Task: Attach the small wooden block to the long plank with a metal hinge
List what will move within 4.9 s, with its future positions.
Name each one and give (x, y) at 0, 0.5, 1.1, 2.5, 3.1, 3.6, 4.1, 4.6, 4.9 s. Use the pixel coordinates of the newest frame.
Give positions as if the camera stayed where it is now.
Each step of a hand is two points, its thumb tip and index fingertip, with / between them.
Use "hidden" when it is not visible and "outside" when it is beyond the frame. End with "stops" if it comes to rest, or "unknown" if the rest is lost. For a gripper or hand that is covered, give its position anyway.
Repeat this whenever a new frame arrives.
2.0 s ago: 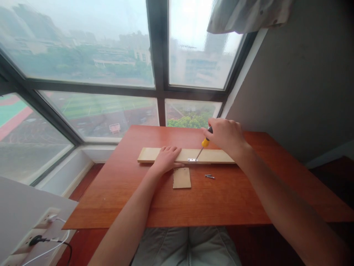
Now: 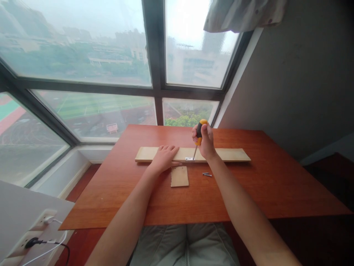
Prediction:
right hand: (205, 123)/(199, 130) (202, 123)/(200, 126) (196, 130)/(196, 130) (195, 129)/(199, 130) (198, 128)/(200, 128) (200, 131)/(196, 127) (198, 130)/(197, 126) (197, 127)/(200, 125) (198, 133)/(192, 124)

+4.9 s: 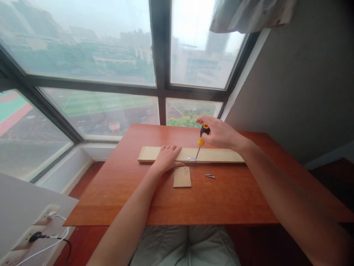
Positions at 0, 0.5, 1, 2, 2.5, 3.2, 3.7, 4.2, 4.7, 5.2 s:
right hand: (203, 134)/(196, 124) (202, 129)/(203, 126) (205, 128)/(204, 128) (204, 133)/(197, 126) (202, 128)/(206, 129) (202, 127)/(203, 127) (201, 129)/(201, 128) (201, 134)/(197, 130) (197, 129)/(198, 127) (196, 128)/(195, 126)

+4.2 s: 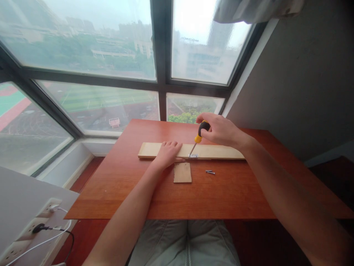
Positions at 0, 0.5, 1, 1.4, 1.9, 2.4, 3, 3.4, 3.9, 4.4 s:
right hand: (202, 130)/(198, 126) (198, 125)/(199, 123) (197, 124)/(196, 122) (195, 123)/(196, 124) (196, 124)/(193, 121) (198, 127)/(194, 123) (197, 127)/(193, 120) (196, 128)/(191, 123) (197, 127)/(193, 120) (194, 126)/(194, 121)

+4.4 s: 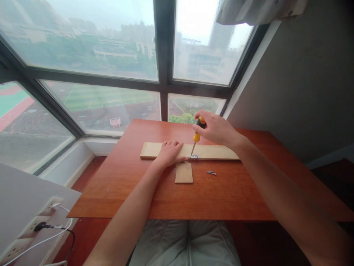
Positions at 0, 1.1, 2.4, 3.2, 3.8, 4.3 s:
yellow and black screwdriver: (197, 137) (198, 138) (197, 138) (196, 137) (201, 137) (208, 137)
right hand: (196, 127)/(196, 122) (198, 124)/(197, 123) (195, 125)/(197, 124) (200, 129)/(194, 120) (206, 130)/(203, 123) (214, 130)/(211, 123)

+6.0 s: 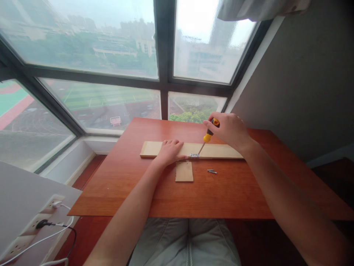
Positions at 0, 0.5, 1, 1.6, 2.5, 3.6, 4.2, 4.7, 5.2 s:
right hand: (207, 123)/(210, 125) (208, 123)/(209, 125) (210, 126)/(206, 123) (211, 126)/(206, 121) (208, 124)/(209, 123) (212, 126)/(206, 119) (210, 127)/(205, 121) (209, 129)/(201, 117) (209, 131)/(201, 119)

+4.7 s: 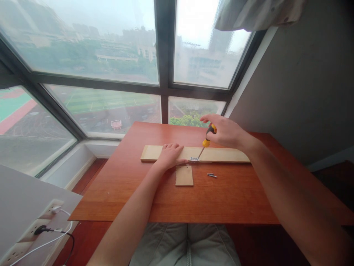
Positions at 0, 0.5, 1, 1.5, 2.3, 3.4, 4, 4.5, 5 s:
yellow and black screwdriver: (207, 142) (205, 140) (207, 140) (208, 140) (209, 140) (219, 137) (198, 150) (199, 154) (200, 155)
right hand: (209, 133)/(200, 121) (209, 135)/(200, 124) (209, 131)/(205, 124) (210, 130)/(206, 120) (208, 128)/(209, 118) (218, 127)/(215, 109) (193, 151)/(197, 153) (199, 157)/(201, 158) (203, 156)/(199, 158)

